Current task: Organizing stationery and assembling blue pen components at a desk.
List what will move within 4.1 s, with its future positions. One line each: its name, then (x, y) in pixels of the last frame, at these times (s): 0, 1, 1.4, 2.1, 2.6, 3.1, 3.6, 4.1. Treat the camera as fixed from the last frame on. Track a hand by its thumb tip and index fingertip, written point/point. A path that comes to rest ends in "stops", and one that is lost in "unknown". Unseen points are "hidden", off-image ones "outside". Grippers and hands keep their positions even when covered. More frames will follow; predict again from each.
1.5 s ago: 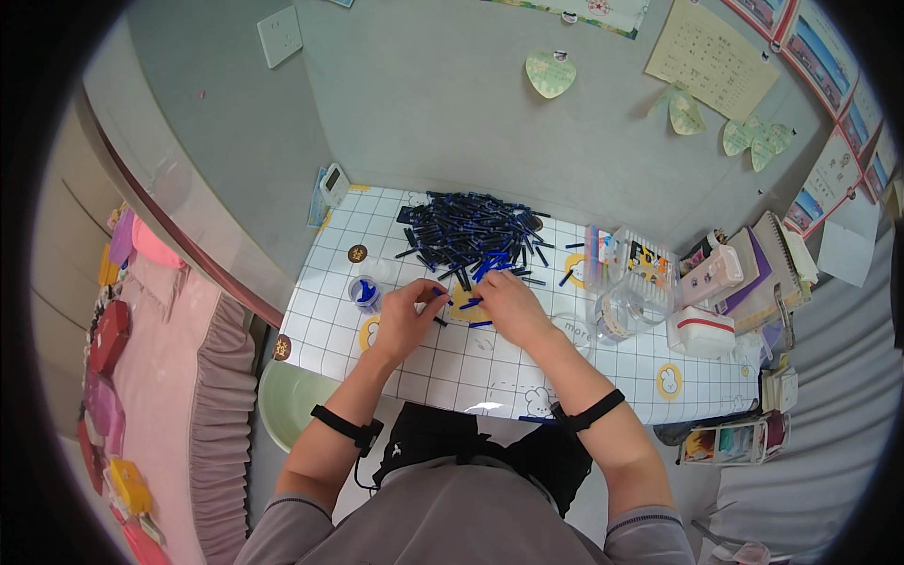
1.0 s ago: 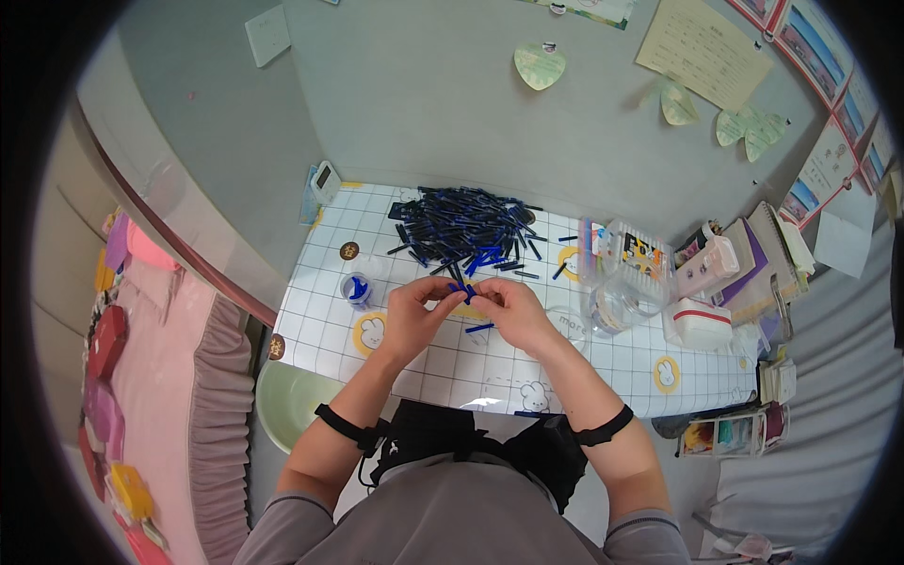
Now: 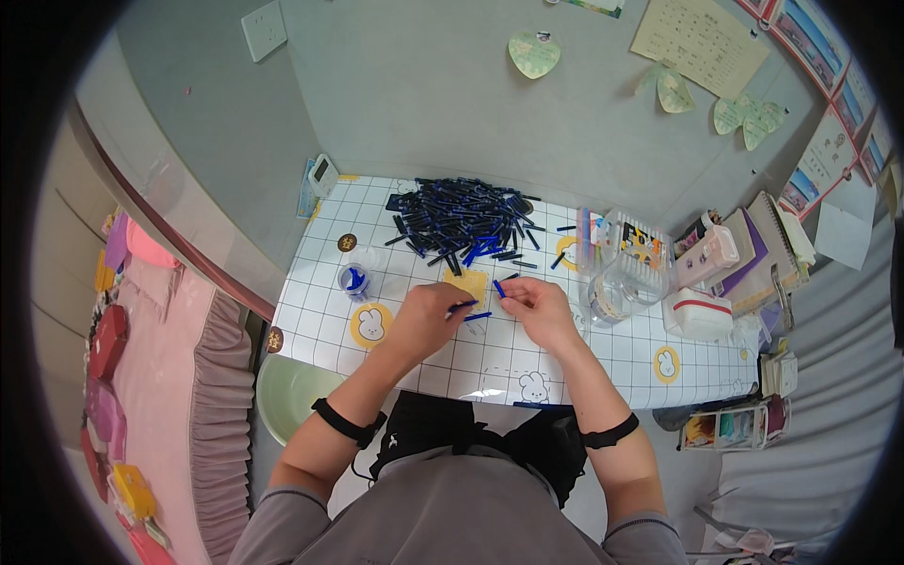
bunch of blue ink cartridges: (463, 304) (489, 302) (499, 310) (492, 324) (420, 302) (359, 268) (360, 278) (360, 283)
left hand: (467, 305)/(466, 295) (483, 307)/(481, 298) (495, 316)/(496, 307) (486, 327)/(487, 314) (412, 309)/(413, 286) (347, 274)/(348, 260) (348, 274)/(348, 264) (348, 279)/(351, 270)
right hand: (502, 298)/(498, 283) (493, 308)/(496, 291) (503, 312)/(504, 301) (494, 327)/(498, 315) (428, 309)/(427, 295) (361, 271)/(361, 259) (368, 275)/(368, 265) (368, 275)/(366, 270)

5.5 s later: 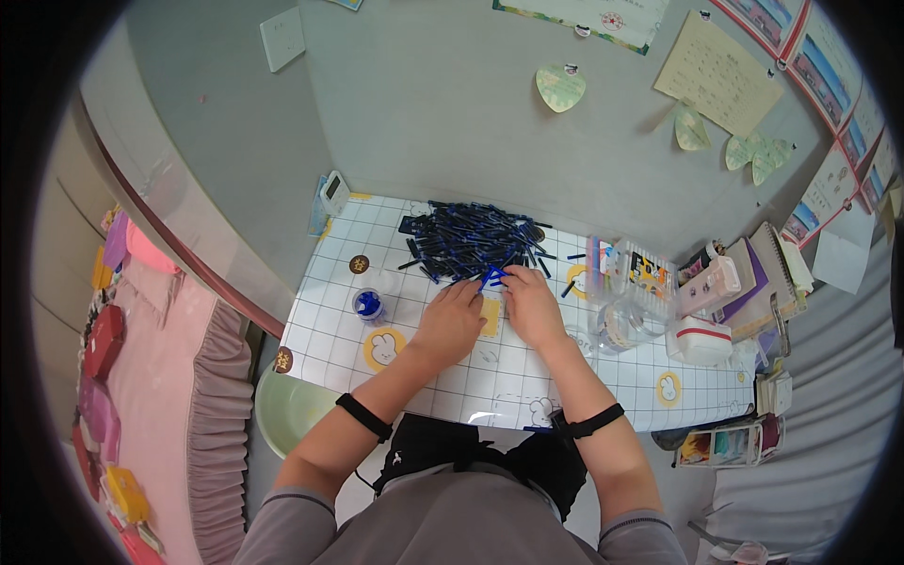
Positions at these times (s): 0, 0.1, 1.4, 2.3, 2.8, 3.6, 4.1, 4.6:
bunch of blue ink cartridges: (493, 275) (492, 277) (497, 288) (496, 307) (491, 338) (457, 323) (493, 349) (495, 361)
left hand: (482, 319)/(482, 294) (482, 316)/(479, 293) (462, 295)/(456, 289) (490, 320)/(487, 311) (483, 346)/(485, 334) (457, 331)/(455, 318) (489, 355)/(486, 346) (487, 365)/(489, 355)
right hand: (509, 291)/(504, 275) (507, 292)/(502, 279) (503, 291)/(509, 281) (498, 314)/(495, 304) (488, 341)/(492, 339) (495, 289)/(485, 284) (493, 358)/(499, 350) (500, 368)/(505, 357)

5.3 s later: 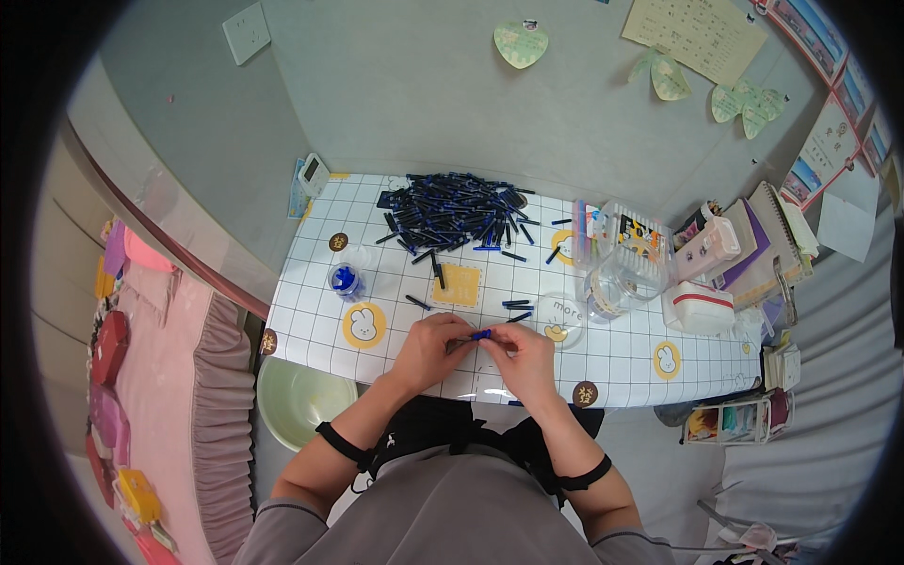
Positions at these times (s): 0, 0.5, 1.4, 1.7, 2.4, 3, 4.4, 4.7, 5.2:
bunch of blue ink cartridges: (480, 335) (481, 334) (435, 324) (351, 276) (354, 271) (350, 276) (350, 278) hidden hidden
left hand: (470, 342)/(474, 331) (472, 341)/(473, 328) (431, 333)/(428, 320) (349, 286)/(348, 269) (343, 274)/(344, 263) (337, 274)/(338, 261) (331, 284)/(347, 264) (385, 279)/(399, 263) (463, 282)/(470, 259)
right hand: (484, 338)/(490, 327) (484, 338)/(486, 324) (440, 328)/(439, 315) (358, 276)/(356, 263) (358, 273)/(356, 263) (362, 273)/(356, 254) (359, 281)/(360, 276) (450, 263)/(447, 251) (501, 263)/(498, 245)

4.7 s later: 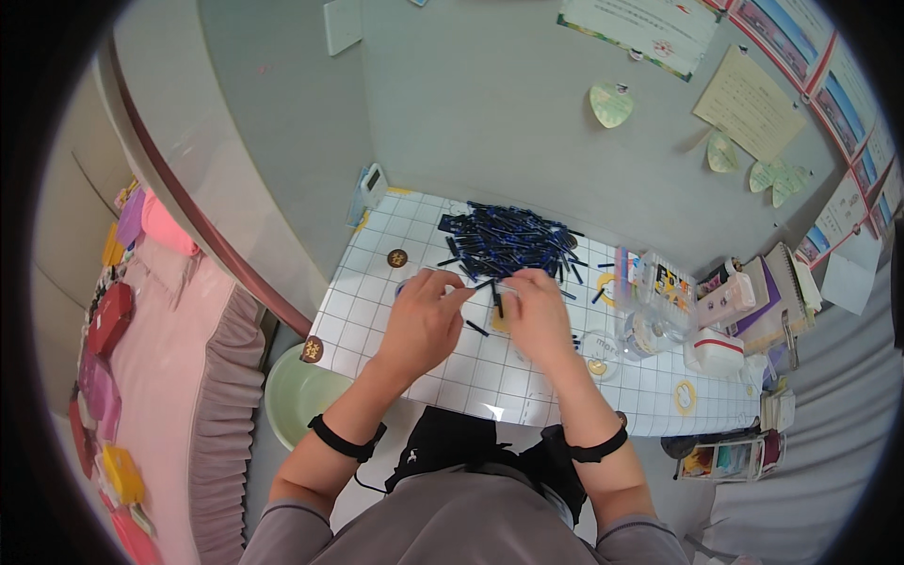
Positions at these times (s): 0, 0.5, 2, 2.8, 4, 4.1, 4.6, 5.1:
few blue ink cartridges: hidden hidden hidden hidden (573, 312) (571, 311) (547, 272) (541, 265)
left hand: (451, 303)/(468, 289) (511, 312)/(519, 290) (485, 311)/(478, 272) (471, 330)/(465, 289) (519, 290)/(519, 253) (515, 289)/(516, 252) (527, 319)/(540, 292) (507, 302)/(513, 271)
right hand: (509, 294)/(507, 282) (547, 297)/(546, 280) (500, 275)/(499, 265) (528, 300)/(526, 296) (573, 315)/(575, 309) (572, 313)/(574, 306) (548, 273)/(553, 271) (545, 272)/(552, 269)

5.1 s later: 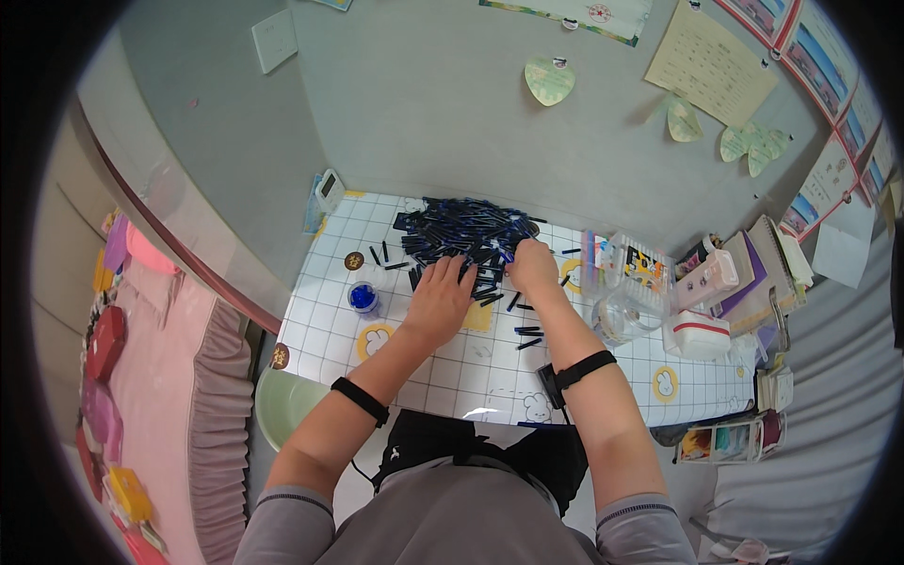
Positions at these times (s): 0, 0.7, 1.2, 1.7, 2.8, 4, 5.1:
few blue ink cartridges: (507, 256) (475, 353) (453, 356) (367, 289) (367, 290) hidden hidden
left hand: (471, 297)/(474, 264) (471, 356)/(476, 342) (446, 359)/(447, 347) (358, 299)/(354, 288) (358, 306)/(360, 296) (442, 319)/(431, 277) (473, 345)/(477, 328)
right hand: (511, 263)/(520, 259) (478, 358)/(480, 348) (452, 361)/(451, 348) (377, 291)/(379, 284) (380, 305)/(375, 297) (527, 342)/(528, 307) (502, 339)/(509, 325)

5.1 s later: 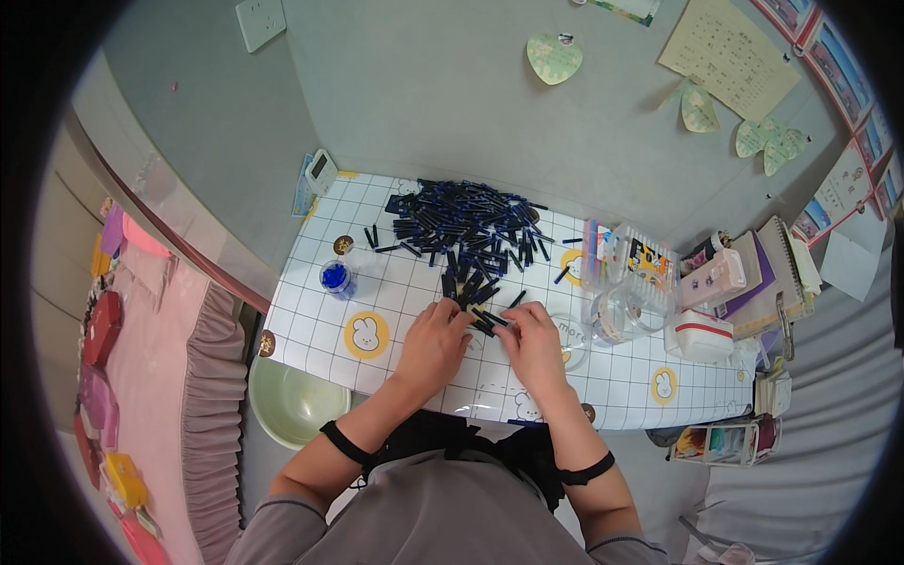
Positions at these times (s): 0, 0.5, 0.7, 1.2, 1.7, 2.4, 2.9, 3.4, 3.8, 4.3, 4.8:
bunch of black ink cartridges: (484, 321) (488, 323) (482, 322) (475, 321) (481, 316) (478, 311) (464, 305) (468, 326) (468, 327) (489, 348) (485, 356)
left hand: (466, 336)/(470, 318) (470, 332)/(477, 317) (463, 331)/(468, 317) (459, 323)/(462, 313) (468, 302)/(482, 322) (470, 320)/(475, 308) (461, 309)/(465, 307) (456, 332)/(451, 321) (463, 336)/(457, 325) (480, 354)/(479, 342) (481, 359)/(483, 346)
right hand: (496, 331)/(503, 316) (506, 320)/(499, 305) (504, 318)/(498, 302) (489, 324)/(489, 302) (487, 318)/(486, 302) (482, 316)/(484, 301) (478, 318)/(472, 304) (483, 332)/(489, 323) (481, 337)/(487, 327) (491, 355)/(498, 341) (490, 361)/(495, 346)

